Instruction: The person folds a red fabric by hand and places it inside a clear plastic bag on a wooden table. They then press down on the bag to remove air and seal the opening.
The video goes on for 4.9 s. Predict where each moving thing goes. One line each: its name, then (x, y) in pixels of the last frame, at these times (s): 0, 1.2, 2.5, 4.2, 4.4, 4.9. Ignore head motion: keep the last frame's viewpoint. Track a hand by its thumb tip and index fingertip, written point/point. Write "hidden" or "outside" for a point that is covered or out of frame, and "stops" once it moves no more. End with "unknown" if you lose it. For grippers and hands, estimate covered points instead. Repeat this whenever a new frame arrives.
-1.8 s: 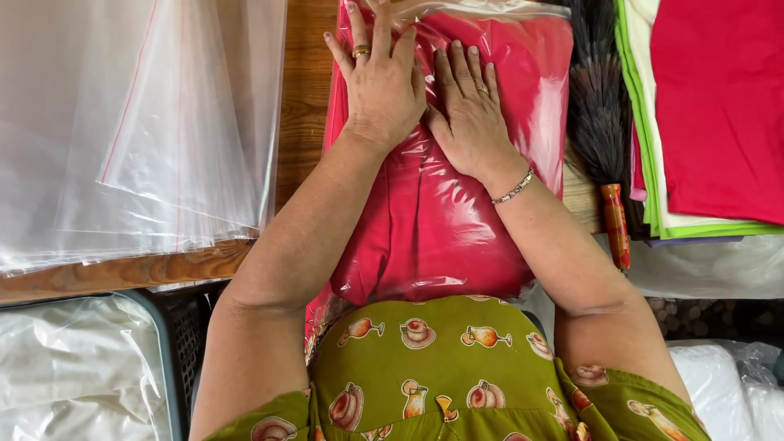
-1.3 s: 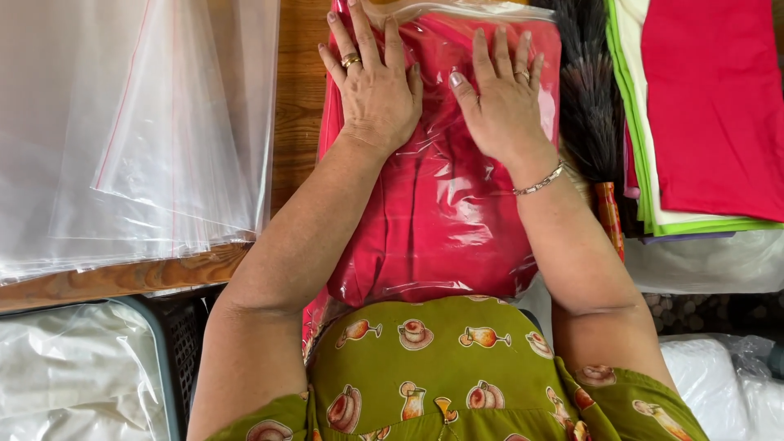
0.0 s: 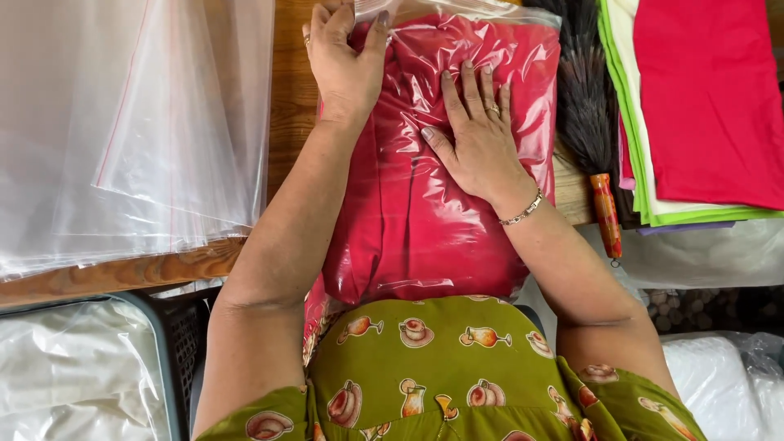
clear zip bag of red fabric: (435, 157) (435, 152) (417, 161) (409, 147) stops
left hand: (385, 18)/(372, 36) (402, 21)/(402, 24) (364, 97)/(364, 43) (467, 31)/outside (476, 27)/(481, 15) (496, 52)/(498, 14)
right hand: (424, 131)/(445, 73) (463, 15)/(460, 12) (429, 112)/(458, 59) outside outside outside

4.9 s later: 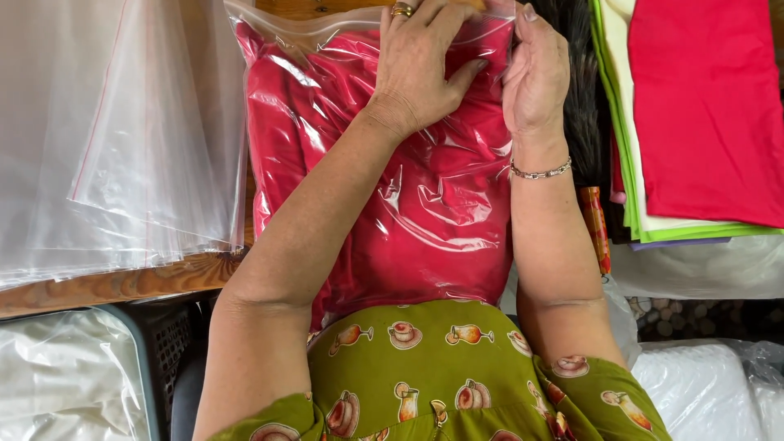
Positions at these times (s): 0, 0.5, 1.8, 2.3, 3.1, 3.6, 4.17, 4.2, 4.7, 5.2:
left hand: (476, 66)/(476, 28) (477, 59)/(469, 64) (479, 73)/(473, 63) (475, 85)/(465, 42) (470, 87)/(454, 41) (464, 93)/(446, 52) (461, 93)/(447, 51) stops
right hand: (525, 14)/(491, 4) (507, 44)/(499, 42) (508, 49)/(528, 24) (456, 80)/(475, 51) (476, 58)/(478, 31) (472, 63)/(469, 41) (451, 65)/(450, 54) (452, 67)/(449, 50) (451, 70)/(447, 41) (451, 69)/(445, 40)

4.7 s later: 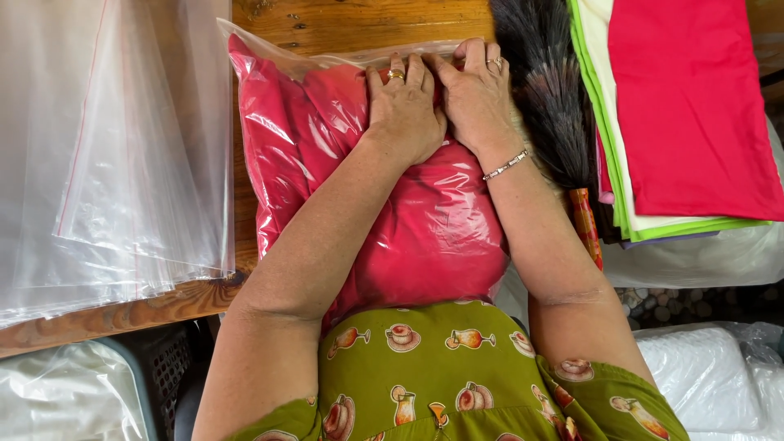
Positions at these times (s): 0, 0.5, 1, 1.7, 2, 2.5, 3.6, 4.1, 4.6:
left hand: (442, 105)/(426, 61) (440, 106)/(426, 59) (441, 104)/(424, 59) (441, 105)/(423, 64) (440, 103)/(423, 64) (443, 104)/(398, 61) (410, 82)/(365, 61) (413, 90)/(367, 56) (397, 95)/(375, 65)
right hand: (432, 81)/(426, 53) (432, 80)/(424, 52) (442, 86)/(430, 54) (454, 76)/(459, 41) (449, 83)/(446, 54) (457, 81)/(451, 53) (457, 81)/(452, 52) (440, 52)/(446, 52) (388, 68)/(390, 74)

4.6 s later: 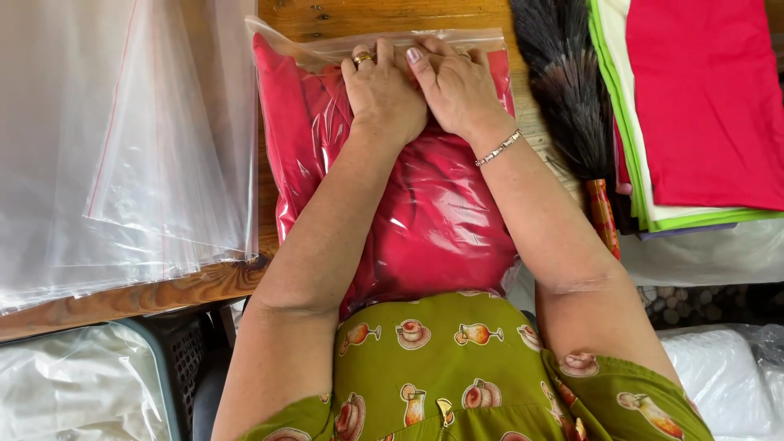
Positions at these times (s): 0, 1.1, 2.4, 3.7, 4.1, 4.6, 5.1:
clear zip bag of red fabric: (392, 172) (392, 171) (396, 168) (393, 157) (389, 157) (399, 158) (405, 160)
left hand: (418, 83)/(396, 55) (445, 66)/(401, 40) (462, 50)/(445, 65) (413, 25)/(413, 42) (405, 30)/(405, 52) (372, 28)/(373, 46) unknown
right hand: (412, 54)/(411, 63) (488, 38)/(509, 13) (482, 41)/(479, 32) (462, 42)/(456, 2) (449, 32)/(455, 42) (467, 22)/(474, 36) (487, 22)/(488, 36)

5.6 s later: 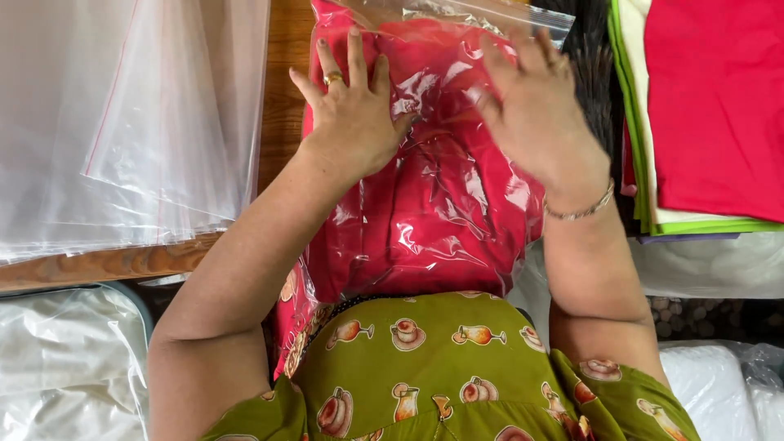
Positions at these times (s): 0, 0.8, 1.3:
clear zip bag of red fabric: (423, 149) (434, 120) (428, 118)
left hand: (416, 111)/(379, 55) (462, 121)/(430, 57) (437, 169)/(414, 99)
right hand: (474, 91)/(485, 32) (453, 111)/(479, 46) (452, 189)/(475, 128)

